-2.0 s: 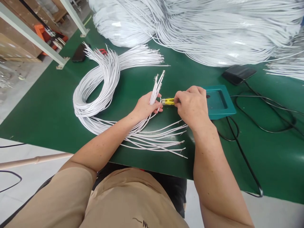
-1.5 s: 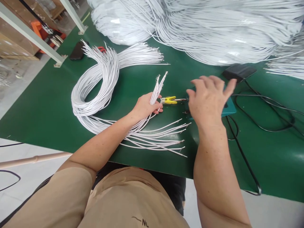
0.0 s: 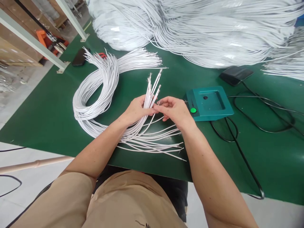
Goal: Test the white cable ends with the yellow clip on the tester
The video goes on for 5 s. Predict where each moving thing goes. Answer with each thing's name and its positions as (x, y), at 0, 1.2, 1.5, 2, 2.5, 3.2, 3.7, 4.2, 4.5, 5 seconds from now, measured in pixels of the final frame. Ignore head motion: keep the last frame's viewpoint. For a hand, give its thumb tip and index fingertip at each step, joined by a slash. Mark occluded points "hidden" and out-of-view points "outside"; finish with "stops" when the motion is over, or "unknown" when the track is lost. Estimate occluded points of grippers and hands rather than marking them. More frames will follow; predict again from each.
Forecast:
left hand: (158, 111)/(156, 101) (157, 106)/(152, 101) (156, 106)/(152, 103) (159, 106)/(159, 95) (161, 105)/(162, 97) (160, 108)/(160, 101) (157, 104)/(155, 97) (154, 99)/(153, 96) (155, 104)/(153, 97) (161, 108)/(154, 105)
right hand: (152, 106)/(157, 105) (157, 102)/(158, 102) (158, 104)/(162, 107) (158, 102)/(158, 105) (175, 100)/(172, 100) (177, 100)/(174, 101) (177, 93)/(178, 90) (146, 125)/(148, 129) (157, 109)/(155, 115) (159, 99)/(160, 102)

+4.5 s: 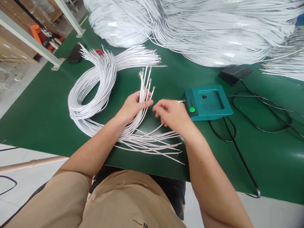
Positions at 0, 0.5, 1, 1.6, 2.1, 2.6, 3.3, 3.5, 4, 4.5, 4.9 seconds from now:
left hand: (154, 103)/(151, 96) (159, 107)/(153, 104) (160, 106)/(151, 101) (157, 105)/(149, 101) (159, 106)/(160, 96) (158, 106)/(157, 98) (158, 107)/(158, 99) (158, 108)/(158, 99) (156, 105)/(156, 97) (156, 99)/(156, 96) (159, 110)/(154, 104)
right hand: (155, 108)/(154, 114) (158, 98)/(159, 100) (159, 94)/(157, 98) (158, 93)/(157, 100) (160, 102)/(161, 105) (161, 100)/(160, 105) (176, 99)/(171, 103) (174, 99)/(171, 100) (179, 90)/(179, 88) (149, 115)/(153, 124) (160, 94)/(164, 99)

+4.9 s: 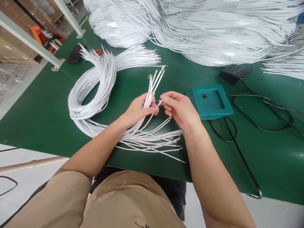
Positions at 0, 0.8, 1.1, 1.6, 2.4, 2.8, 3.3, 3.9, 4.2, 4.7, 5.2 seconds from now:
left hand: (159, 109)/(153, 104) (160, 106)/(149, 100) (160, 108)/(152, 101) (158, 106)/(150, 100) (155, 103)/(156, 96) (159, 107)/(157, 98) (158, 108)/(158, 100) (156, 105)/(155, 96) (155, 103)/(155, 93) (155, 107)/(154, 98) (152, 107)/(146, 101)
right hand: (159, 94)/(163, 98) (157, 98)/(161, 102) (161, 89)/(158, 100) (158, 93)/(156, 99) (159, 99)/(158, 101) (174, 102)/(169, 103) (175, 100)/(169, 103) (179, 90)/(177, 87) (145, 123)/(147, 127) (154, 103)/(154, 103) (161, 89)/(158, 96)

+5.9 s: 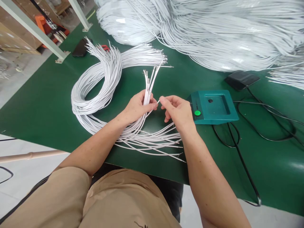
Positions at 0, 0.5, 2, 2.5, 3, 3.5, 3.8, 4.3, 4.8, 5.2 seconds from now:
left hand: (158, 106)/(151, 101) (159, 106)/(153, 101) (166, 105)/(168, 96) (162, 107)/(163, 99) (164, 108)/(164, 100) (160, 104)/(159, 95) (158, 103)/(155, 91) (159, 103)/(156, 96) (163, 109)/(155, 104) (163, 108)/(155, 104)
right hand: (160, 97)/(162, 103) (161, 100)/(162, 99) (175, 100)/(172, 98) (184, 104)/(177, 106) (191, 96)/(190, 91) (162, 102)/(160, 106) (149, 115)/(148, 116) (157, 111)/(155, 117) (162, 99)/(160, 101) (166, 97)/(162, 97)

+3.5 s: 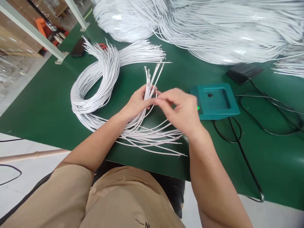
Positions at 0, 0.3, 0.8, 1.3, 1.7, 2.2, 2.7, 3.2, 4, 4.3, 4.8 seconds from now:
left hand: (158, 101)/(157, 91) (156, 100)/(153, 88) (156, 99)/(154, 93) (161, 105)/(153, 101) (160, 105)/(153, 101) (160, 103)/(152, 99) (159, 102)/(160, 89) (158, 99)/(160, 90) (159, 101)/(161, 87) (159, 102)/(162, 92) (162, 104)/(163, 94)
right hand: (159, 98)/(157, 102) (147, 111)/(147, 113) (155, 108)/(154, 114) (159, 95)/(158, 98) (163, 93)/(159, 93) (163, 89)/(158, 95) (160, 94)/(159, 97) (161, 96)/(160, 102) (162, 97)/(162, 100) (160, 95)/(159, 98) (180, 98)/(173, 101)

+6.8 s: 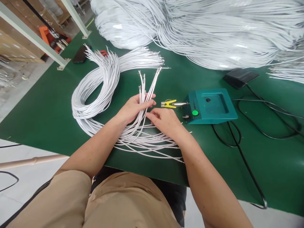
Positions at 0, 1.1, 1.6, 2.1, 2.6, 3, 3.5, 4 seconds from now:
left hand: (155, 102)/(155, 97) (157, 108)/(151, 104) (158, 110)/(153, 106) (157, 108)/(159, 93) (158, 108)/(161, 96) (159, 110)/(161, 99) (159, 110)/(160, 97) (162, 110)/(161, 102)
right hand: (146, 114)/(150, 122) (158, 99)/(159, 104) (163, 93)/(159, 102) (159, 97)/(157, 99) (163, 102)/(161, 101) (162, 93)/(160, 102) (160, 100)/(160, 104) (178, 104)/(173, 102)

